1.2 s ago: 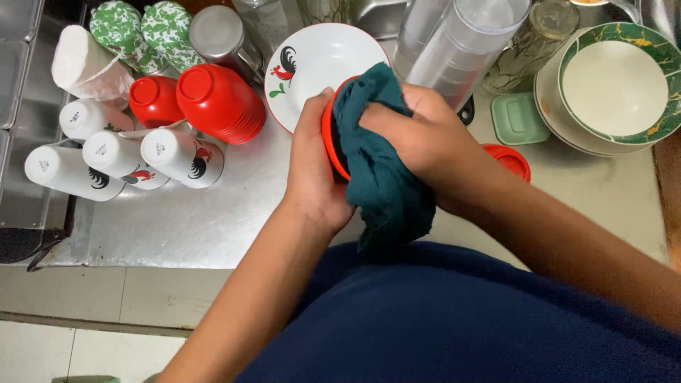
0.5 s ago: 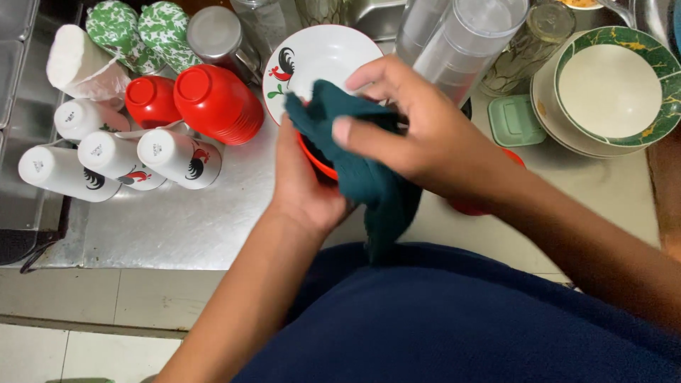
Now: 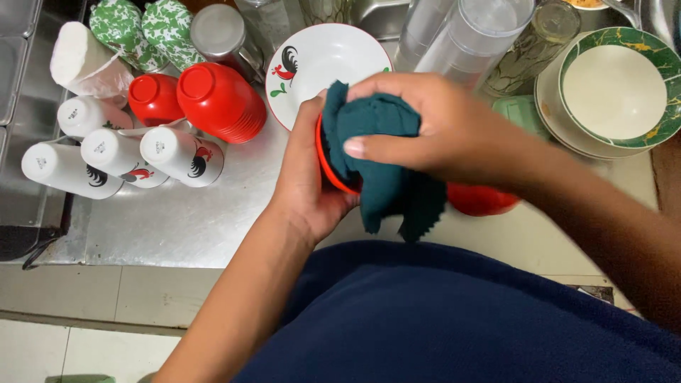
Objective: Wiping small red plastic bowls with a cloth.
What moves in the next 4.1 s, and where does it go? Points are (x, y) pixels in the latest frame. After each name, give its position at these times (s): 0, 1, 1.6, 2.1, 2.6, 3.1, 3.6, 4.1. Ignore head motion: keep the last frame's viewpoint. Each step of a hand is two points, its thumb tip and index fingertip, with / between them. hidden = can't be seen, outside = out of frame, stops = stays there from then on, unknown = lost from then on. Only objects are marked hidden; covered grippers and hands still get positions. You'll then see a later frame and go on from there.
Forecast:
small red plastic bowl: (336, 151) (336, 150) (314, 147) (82, 59) (183, 104) (185, 108) (164, 97) (164, 97)
dark teal cloth: (383, 160) (362, 160) (391, 118) (384, 190) (372, 195) (362, 218) (402, 207) (402, 207)
left hand: (319, 92)/(367, 104) (328, 97)/(362, 115) (291, 91)/(326, 91) (88, 42)/(72, 36) (200, 115)/(177, 74) (201, 121)/(174, 74) (174, 92)/(171, 67) (413, 128)/(423, 109)
right hand: (362, 167)/(344, 118) (350, 163)/(343, 112) (387, 93)/(366, 114) (386, 154)/(362, 168) (373, 152)/(348, 165) (331, 194)/(346, 190) (479, 185)/(513, 140) (477, 212)/(499, 147)

